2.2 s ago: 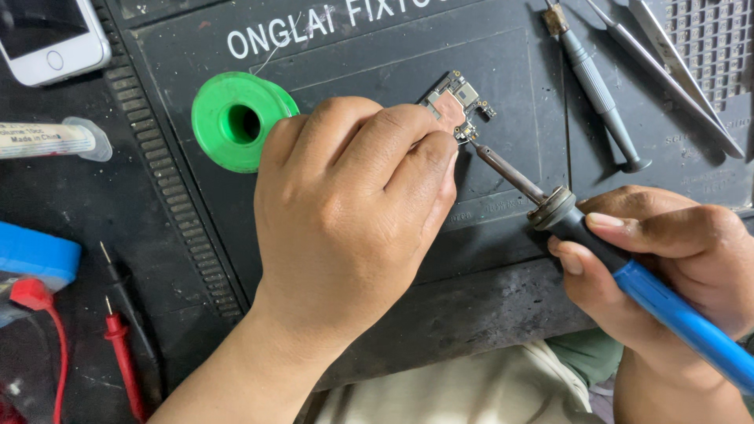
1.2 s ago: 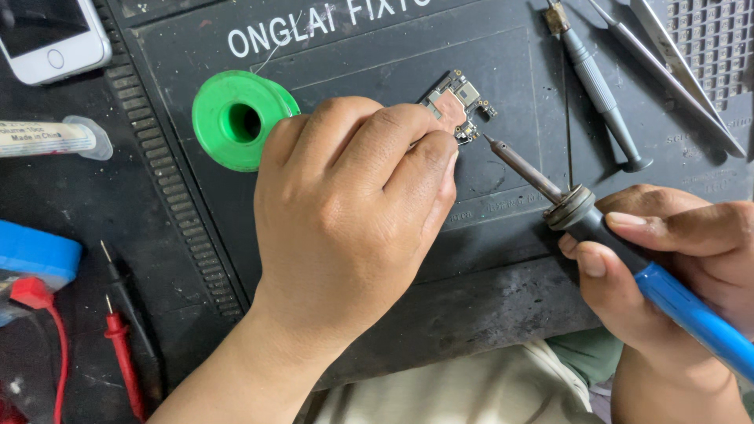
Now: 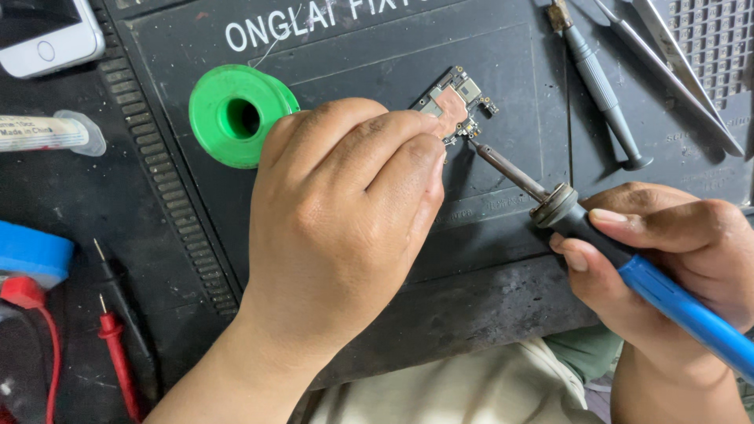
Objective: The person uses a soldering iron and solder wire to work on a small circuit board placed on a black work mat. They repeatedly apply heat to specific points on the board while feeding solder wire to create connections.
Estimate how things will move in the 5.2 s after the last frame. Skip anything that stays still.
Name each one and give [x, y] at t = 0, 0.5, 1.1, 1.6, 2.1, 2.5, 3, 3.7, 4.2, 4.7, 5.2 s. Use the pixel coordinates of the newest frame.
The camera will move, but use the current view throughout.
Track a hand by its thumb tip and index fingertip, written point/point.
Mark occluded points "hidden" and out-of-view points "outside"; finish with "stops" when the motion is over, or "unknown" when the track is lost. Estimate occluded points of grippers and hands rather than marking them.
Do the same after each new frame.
blue-handled soldering iron: [598, 241] [614, 245] [605, 239] [605, 236] [654, 238] outside outside [698, 204] [642, 223] [658, 218] [670, 206]
small circuit board with copper shield: [444, 111] [421, 119] [396, 133] [391, 133] [396, 135] [396, 146] [392, 145] [424, 170] [422, 169] [417, 179] [417, 179]
short piece of solder wire: hidden hidden hidden hidden hidden [366, 235] hidden hidden hidden [331, 240] [348, 239]
left hand: [414, 145]/[420, 158] [398, 148]/[400, 177] [393, 115]/[374, 167] [364, 141]/[365, 159] [355, 152]/[362, 166] [329, 233]/[350, 228] [402, 199]/[342, 218] [357, 203]/[400, 144] [395, 200]/[404, 147] [268, 180]/[295, 157] [312, 211]/[292, 248]
right hand: [569, 245]/[609, 220] [590, 243]/[626, 224] [573, 245]/[613, 224] [570, 233]/[619, 223] [649, 226]/[684, 224] outside outside [717, 217]/[735, 194] [643, 231]/[669, 209] [682, 226]/[691, 201] [700, 216]/[702, 184]

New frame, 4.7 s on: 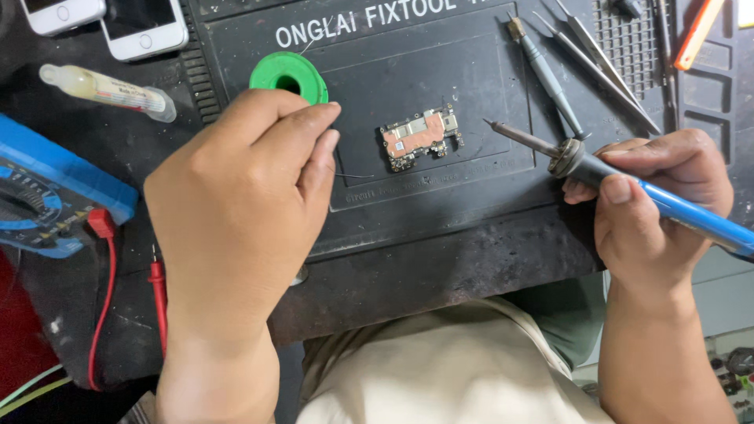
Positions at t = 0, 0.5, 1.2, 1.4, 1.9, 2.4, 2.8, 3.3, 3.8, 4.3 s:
blue-handled soldering iron: [601, 177] [613, 173] [546, 244] [525, 246] [514, 249] stops
left hand: [313, 129]/[335, 112] [339, 164]/[322, 193] [402, 150]/[404, 142] [403, 143]/[427, 129] [412, 137]/[406, 138] stops
right hand: [615, 176]/[625, 165] [631, 175]/[635, 156] [531, 254]/[553, 229] [510, 254]/[536, 235] [497, 263]/[524, 238] stops

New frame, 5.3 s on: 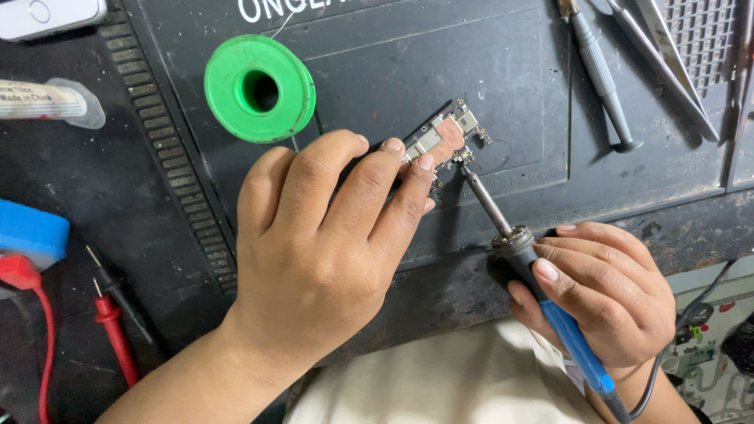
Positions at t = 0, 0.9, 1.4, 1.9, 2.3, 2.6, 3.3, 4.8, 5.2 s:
blue-handled soldering iron: [534, 280] [581, 301] [594, 308] [637, 325] [675, 280] [704, 257] [571, 315] [518, 282] [517, 282]
short piece of solder wire: hidden [363, 228] [370, 223] [520, 313] [527, 274] [549, 259] hidden [475, 159] [471, 159]
left hand: [424, 173]/[420, 162] [343, 211]/[342, 219] [333, 202]/[327, 227] [492, 329]/[485, 326] [514, 329]/[515, 269] [553, 333]/[533, 266] [453, 175]/[449, 191] [466, 169]/[456, 184] [457, 163]/[455, 182]
right hand: [512, 287]/[540, 268] [561, 304]/[602, 290] [574, 310]/[619, 297] [538, 323]/[608, 352] [568, 286]/[636, 305] [590, 269]/[703, 291] [550, 330]/[572, 299] [489, 294]/[525, 280] [489, 294]/[525, 280]

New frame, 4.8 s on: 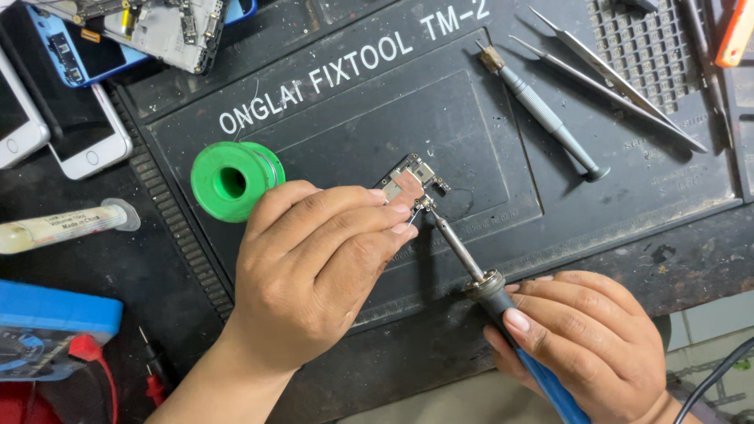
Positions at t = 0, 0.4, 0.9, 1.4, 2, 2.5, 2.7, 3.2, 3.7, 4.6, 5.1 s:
blue-handled soldering iron: [509, 320] [508, 321] [506, 321] [506, 320] [506, 321] [506, 322] [505, 322] [504, 322] [504, 321] [517, 324] [529, 325]
left hand: [400, 228]/[402, 239] [391, 224]/[401, 237] [403, 223]/[398, 243] [400, 219]/[398, 240] [392, 217]/[398, 235] [387, 217]/[400, 233] [388, 216]/[399, 234] [392, 217]/[398, 235] [391, 214]/[399, 234] [385, 215]/[399, 233] [381, 216]/[400, 234]
right hand: [484, 334]/[511, 318] [485, 334]/[510, 318] [485, 332]/[511, 315] [485, 332]/[510, 316] [484, 332]/[513, 316] [485, 334]/[512, 316] [486, 333]/[512, 316] [485, 333]/[509, 316] [484, 332]/[508, 314] [492, 337]/[525, 321] [506, 331]/[547, 322]

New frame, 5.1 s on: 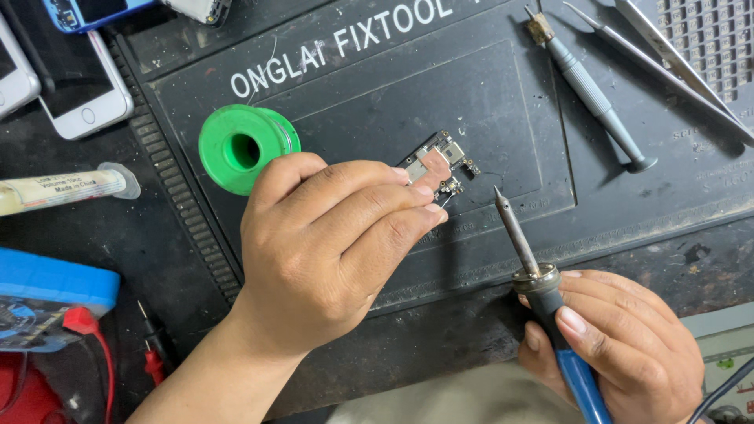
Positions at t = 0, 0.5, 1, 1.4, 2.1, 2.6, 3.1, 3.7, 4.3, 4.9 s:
blue-handled soldering iron: [554, 320] [548, 320] [531, 316] [529, 313] [530, 312] [551, 321] stops
right hand: [526, 325]/[575, 319] [519, 323]/[564, 315] [508, 327]/[540, 306] [508, 324]/[538, 303] [512, 324]/[541, 304] [521, 327]/[570, 312] [528, 326]/[573, 309] stops

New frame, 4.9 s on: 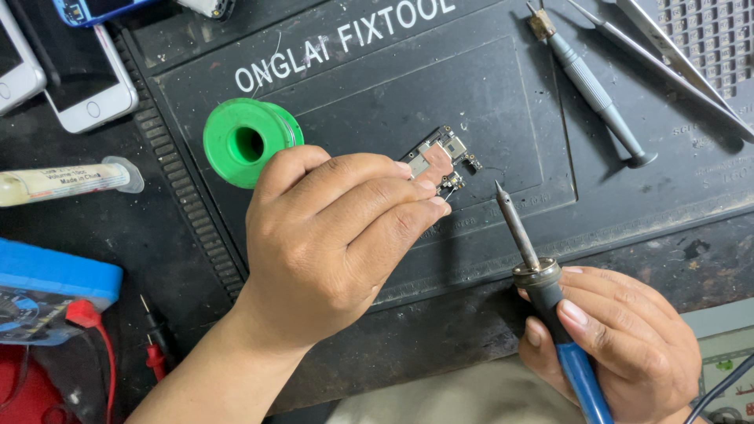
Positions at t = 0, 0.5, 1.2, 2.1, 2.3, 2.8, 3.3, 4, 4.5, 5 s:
blue-handled soldering iron: [554, 317] [555, 317] [538, 304] [537, 304] [536, 303] [538, 305] [537, 306] [549, 314] stops
left hand: [428, 185]/[433, 212] [433, 178]/[431, 215] [424, 201]/[435, 215] [437, 173]/[433, 211] [438, 171]/[434, 209] [440, 173]/[439, 209] stops
right hand: [529, 321]/[570, 304] [530, 319]/[571, 305] [517, 310]/[547, 297] [521, 308]/[549, 301] [520, 308]/[547, 299] [516, 306]/[550, 301] [521, 309]/[547, 300] [527, 317]/[560, 305] [527, 317]/[560, 305] [522, 314]/[552, 300]

